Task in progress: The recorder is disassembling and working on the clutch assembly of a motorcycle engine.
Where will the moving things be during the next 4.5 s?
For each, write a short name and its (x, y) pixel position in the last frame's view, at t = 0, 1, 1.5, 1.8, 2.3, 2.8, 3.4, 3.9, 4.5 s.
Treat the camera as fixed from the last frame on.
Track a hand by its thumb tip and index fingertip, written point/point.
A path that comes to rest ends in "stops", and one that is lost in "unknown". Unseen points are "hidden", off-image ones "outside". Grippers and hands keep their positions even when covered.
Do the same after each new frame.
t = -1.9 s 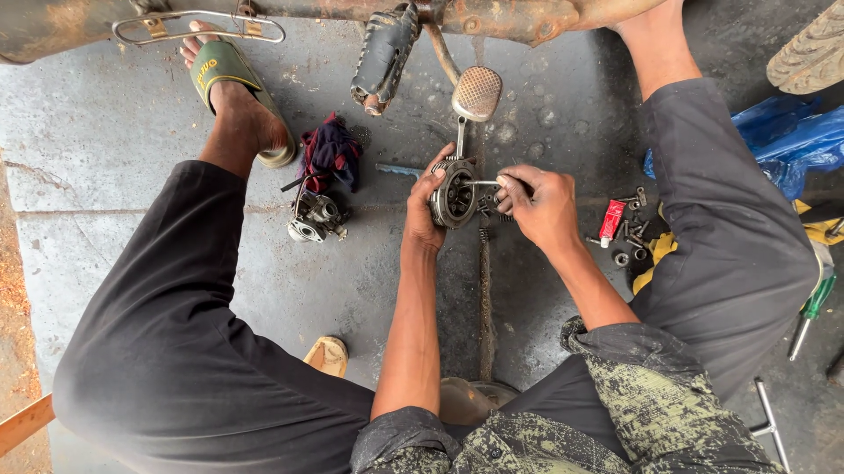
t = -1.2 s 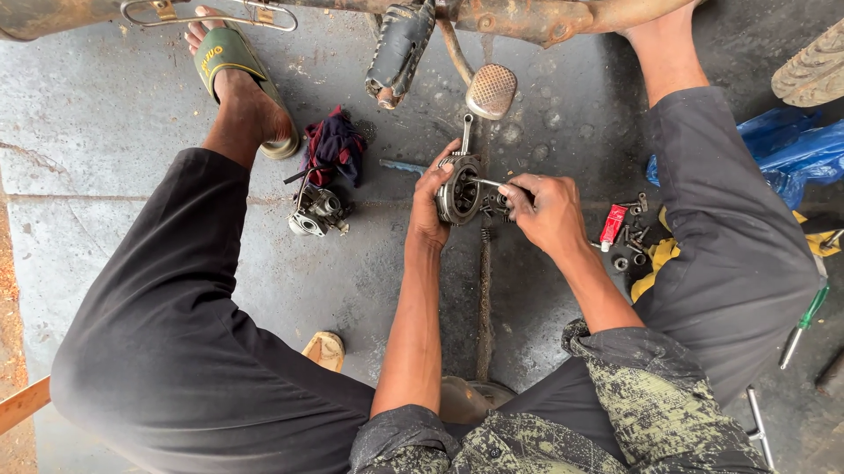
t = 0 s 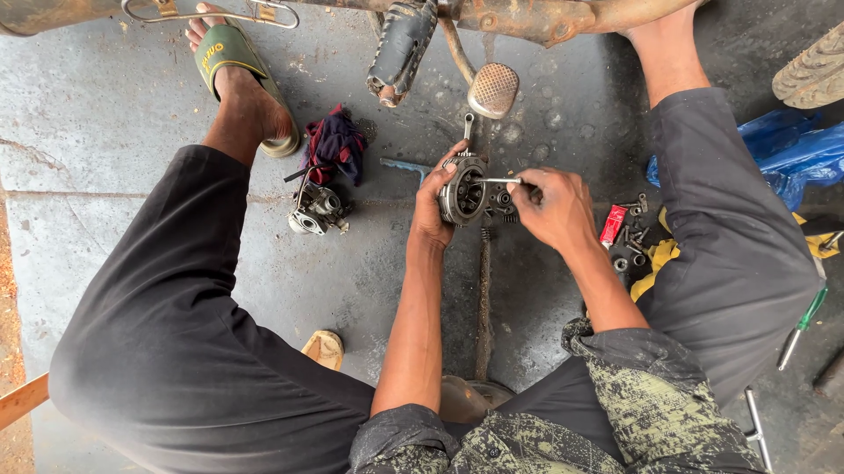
round metal clutch assembly: (464, 191) (462, 188) (466, 187) (429, 192) (444, 188) (454, 187) (458, 188) (460, 187) (449, 188)
thin silver metal tool: (498, 180) (495, 181) (538, 148) (529, 193) (546, 193) stops
left hand: (453, 167)/(465, 143) (448, 166)/(461, 142) (448, 164)/(462, 142) (408, 167)/(417, 154) (422, 163)/(433, 148) (433, 161)/(446, 144) (442, 163)/(452, 145) (444, 162)/(456, 143) (431, 160)/(441, 145)
right hand: (512, 183)/(522, 187) (510, 178)/(518, 194) (553, 152)/(548, 178) (539, 183)/(543, 178) (512, 208)/(507, 199) (486, 186)/(486, 172) (478, 192)/(481, 186) (474, 191)/(490, 193) (480, 219)/(480, 203)

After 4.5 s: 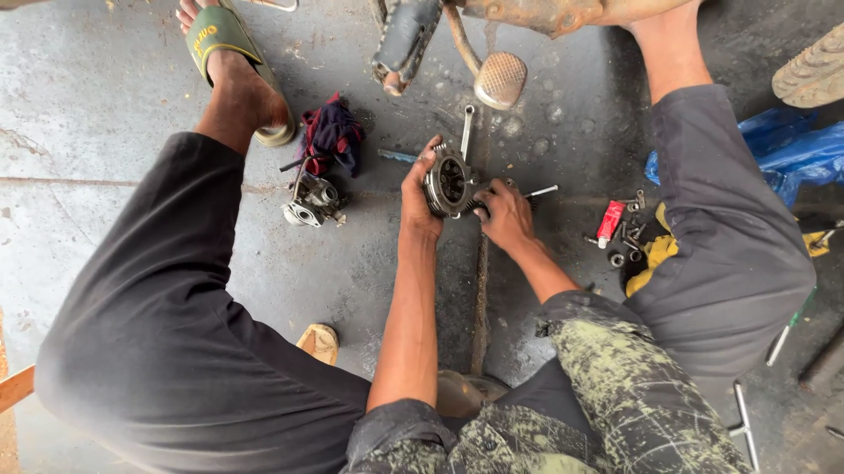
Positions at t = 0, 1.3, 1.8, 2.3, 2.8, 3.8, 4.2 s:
left hand: (431, 154)/(440, 138) (441, 154)/(455, 136) (436, 154)/(449, 136) (438, 153)/(449, 134) (438, 154)/(450, 136) (446, 156)/(458, 137) (449, 158)/(461, 138)
right hand: (477, 214)/(478, 198) (453, 173)/(465, 170) (464, 183)/(467, 171) (467, 181)/(468, 169) (465, 180)/(466, 169) (460, 175)/(480, 184) (456, 185)/(475, 181)

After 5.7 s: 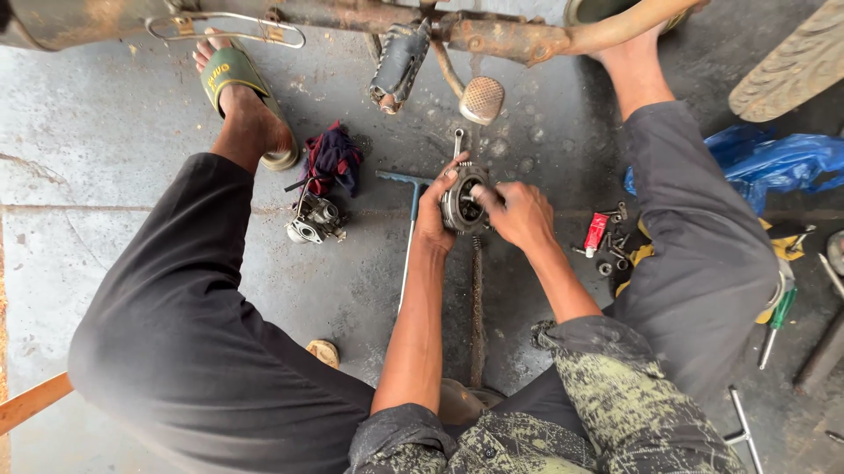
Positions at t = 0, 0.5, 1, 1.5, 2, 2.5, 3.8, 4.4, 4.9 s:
round metal clutch assembly: (466, 199) (508, 184) (527, 161) outside outside outside outside outside outside
left hand: (452, 173)/(466, 154) (466, 173)/(459, 180) (511, 169)/(501, 173) outside outside outside outside outside outside
right hand: (482, 185)/(498, 204) (522, 183)/(532, 196) (543, 173)/(550, 190) outside outside outside outside outside outside

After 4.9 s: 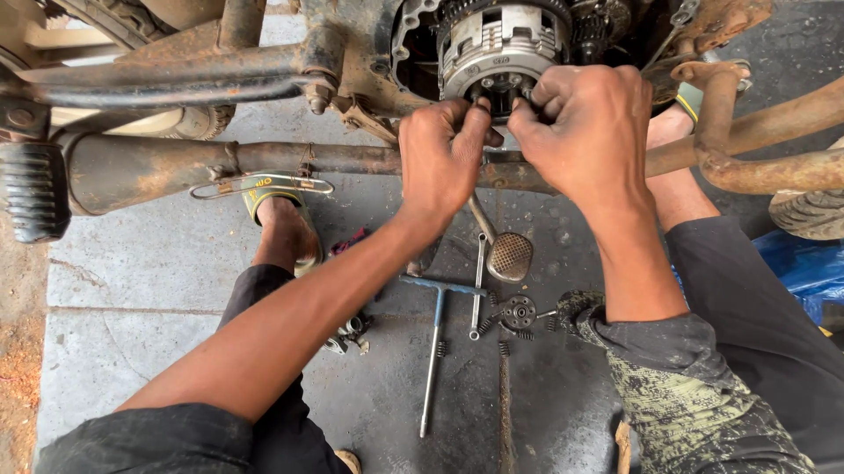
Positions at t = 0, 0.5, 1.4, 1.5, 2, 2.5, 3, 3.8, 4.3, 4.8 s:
round metal clutch assembly: (498, 70) (507, 66) (504, 63) (506, 62) (514, 63) (506, 66) (484, 54) (485, 64) (488, 62) (497, 66)
left hand: (484, 100)/(487, 129) (489, 99)/(479, 125) (487, 93)/(492, 126) (489, 90)/(496, 122) (493, 99)/(491, 128) (484, 100)/(472, 122) (456, 73)/(453, 104) (461, 86)/(454, 112) (463, 84)/(456, 117) (472, 87)/(475, 117)
right hand: (516, 101)/(538, 111) (522, 96)/(544, 108) (517, 91)/(546, 119) (519, 93)/(548, 124) (531, 96)/(539, 130) (527, 93)/(523, 132) (504, 75)/(498, 103) (500, 87)/(483, 116) (503, 87)/(496, 112) (510, 86)/(502, 120)

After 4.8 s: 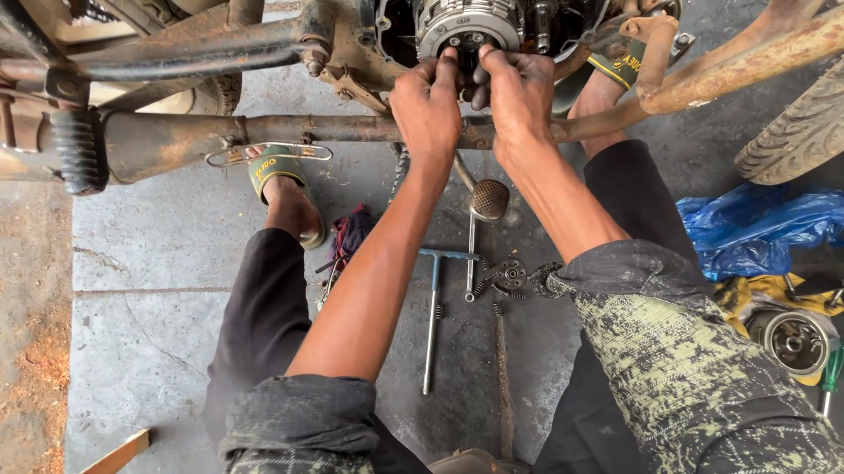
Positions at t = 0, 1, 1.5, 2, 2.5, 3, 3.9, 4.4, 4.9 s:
round metal clutch assembly: (470, 29) (471, 37) (471, 47) (471, 55) (467, 52) hidden hidden (462, 48) (460, 40)
left hand: (449, 47)/(455, 79) (451, 49)/(457, 79) (452, 52)/(449, 81) (452, 51)/(444, 76) (450, 46)/(449, 68) (444, 46)/(452, 70) (443, 42)/(440, 71) (446, 35)/(446, 64) (442, 43)/(437, 71)
right hand: (482, 46)/(478, 77) (486, 44)/(476, 76) (490, 53)/(482, 80) (496, 57)/(487, 71) (490, 50)/(488, 71) (485, 42)/(485, 69) (478, 38)/(476, 62) (486, 41)/(480, 63) (473, 53)/(478, 97)

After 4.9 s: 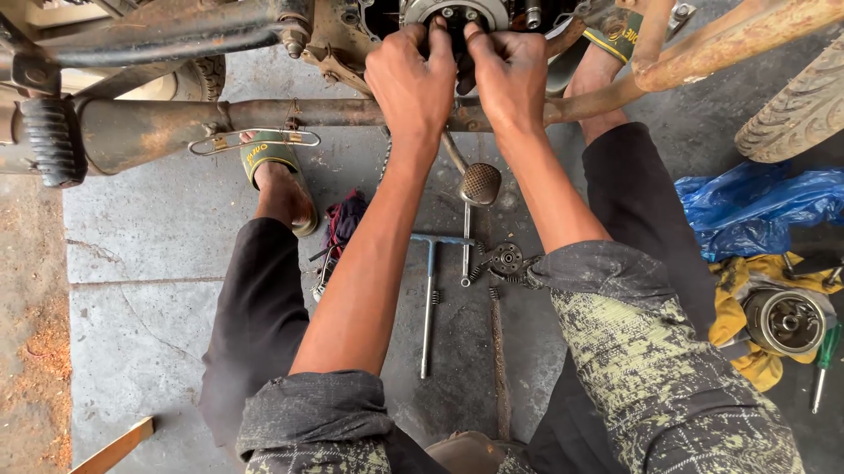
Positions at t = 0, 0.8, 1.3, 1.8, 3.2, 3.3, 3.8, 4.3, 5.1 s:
round metal clutch assembly: (456, 13) (461, 4) outside outside outside outside (455, 4) outside outside
left hand: (436, 17)/(432, 49) (441, 14)/(435, 40) (509, 21)/(502, 59) (444, 6)/(448, 45) (445, 29)/(435, 50) (445, 29)/(434, 51) (442, 28)/(433, 57) (440, 15)/(431, 44) outside/(434, 34)
right hand: (471, 27)/(477, 76) (477, 27)/(475, 69) outside (476, 1)/(454, 1) (486, 28)/(475, 25) (486, 25)/(477, 27) (478, 34)/(473, 34) (477, 16)/(468, 22) (479, 19)/(473, 24)

